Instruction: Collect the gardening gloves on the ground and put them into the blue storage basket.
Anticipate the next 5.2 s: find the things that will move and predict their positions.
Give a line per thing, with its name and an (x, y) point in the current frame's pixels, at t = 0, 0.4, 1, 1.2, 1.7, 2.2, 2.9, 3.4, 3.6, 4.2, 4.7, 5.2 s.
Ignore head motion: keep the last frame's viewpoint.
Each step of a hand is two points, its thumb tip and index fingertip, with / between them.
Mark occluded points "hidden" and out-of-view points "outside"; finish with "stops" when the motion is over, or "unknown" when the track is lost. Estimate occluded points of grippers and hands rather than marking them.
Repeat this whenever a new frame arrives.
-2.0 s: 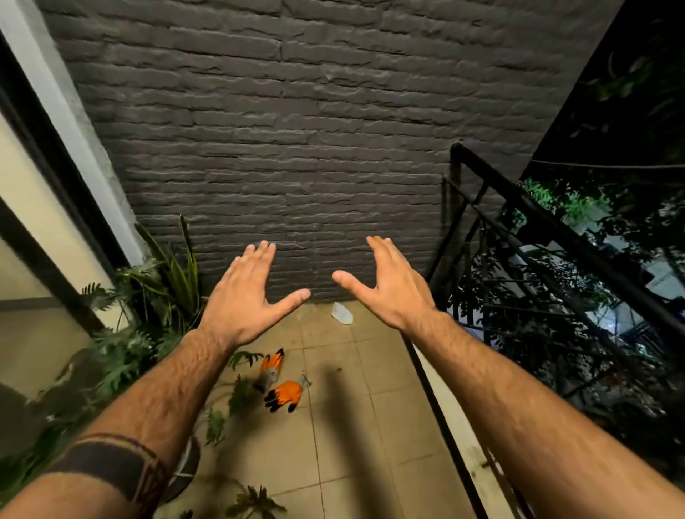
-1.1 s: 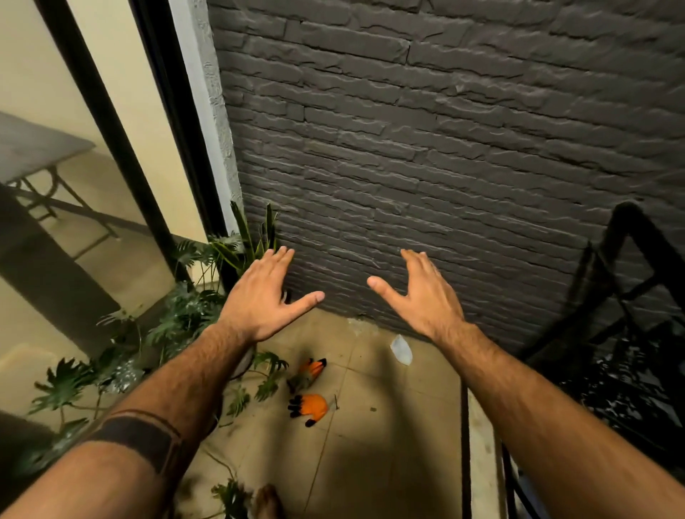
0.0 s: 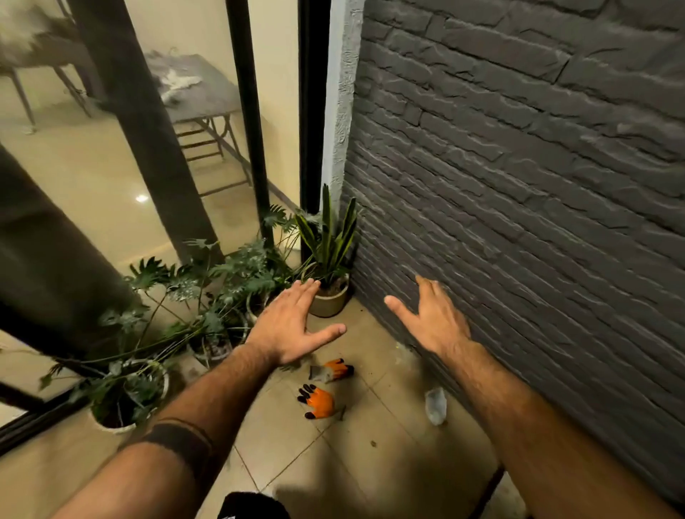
orange and grey gardening glove: (321, 402) (321, 402) (321, 402) (321, 402) (321, 402) (323, 404) (322, 404) (319, 379) (326, 364) (316, 310) (274, 327) (120, 430)
orange and grey gardening glove: (332, 370) (332, 370) (332, 370) (332, 370) (332, 370) (328, 373) (340, 384) (348, 369) (353, 352) (354, 292) (292, 271) (112, 344)
left hand: (341, 324)/(315, 278) (326, 314)/(299, 278) (354, 332)/(324, 313) (341, 357)/(320, 341) (325, 395)/(310, 384) (319, 396)/(301, 386) (321, 401)/(315, 394) (320, 371)/(320, 377) (327, 347)/(330, 360) (309, 298)/(317, 309) (258, 306)/(279, 323) (102, 448)/(123, 424)
right hand: (389, 298)/(421, 276) (377, 291)/(405, 268) (372, 312)/(383, 297) (361, 334)/(368, 320) (338, 375)/(343, 363) (336, 368)/(344, 374) (343, 375)/(345, 374) (350, 354)/(349, 355) (354, 342)/(351, 343) (349, 291)/(350, 285) (288, 275)/(285, 262) (134, 351)/(118, 334)

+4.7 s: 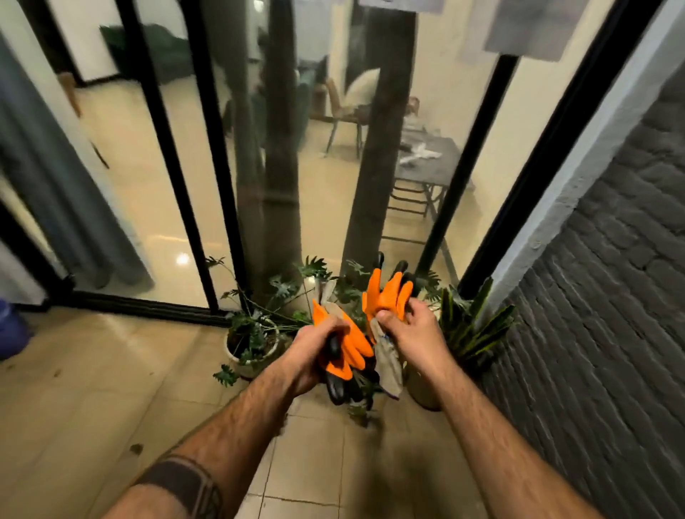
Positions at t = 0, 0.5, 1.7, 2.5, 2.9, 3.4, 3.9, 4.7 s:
orange and grey gardening glove: (339, 345) (133, 324) outside outside outside outside outside outside
orange and grey gardening glove: (385, 316) (245, 280) outside outside outside outside outside outside
left hand: (340, 321)/(347, 345) (207, 336)/(224, 334) outside outside outside outside outside outside
right hand: (376, 314)/(383, 303) (254, 291)/(254, 274) outside outside outside outside outside outside

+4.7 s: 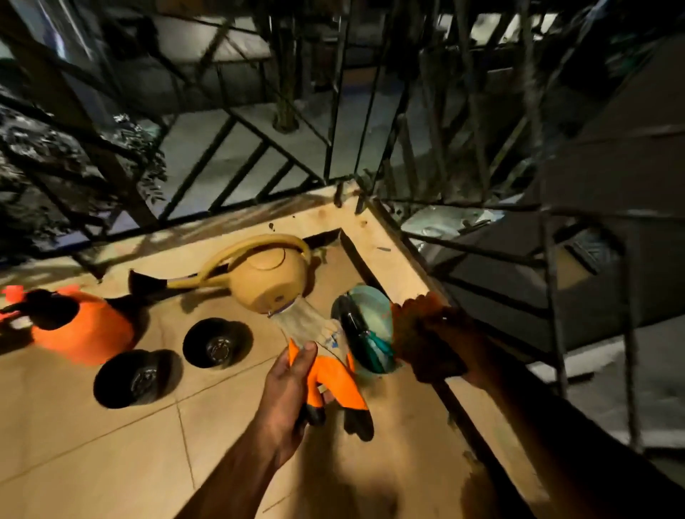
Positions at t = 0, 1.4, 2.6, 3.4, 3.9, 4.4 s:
orange and grey gardening glove: (324, 362) (373, 339) (350, 341) hidden hidden hidden
orange and grey gardening glove: (420, 334) (394, 320) (373, 353) (367, 327) stops
left hand: (312, 344)/(320, 344) (358, 328)/(350, 322) (361, 347)/(353, 339) (367, 345)/(358, 331) (367, 345)/(357, 321) (371, 347)/(354, 326)
right hand: (412, 325)/(406, 329) (376, 324)/(383, 321) (365, 333)/(343, 316) (372, 349)/(384, 335) (372, 319)/(373, 322) (367, 319)/(367, 321)

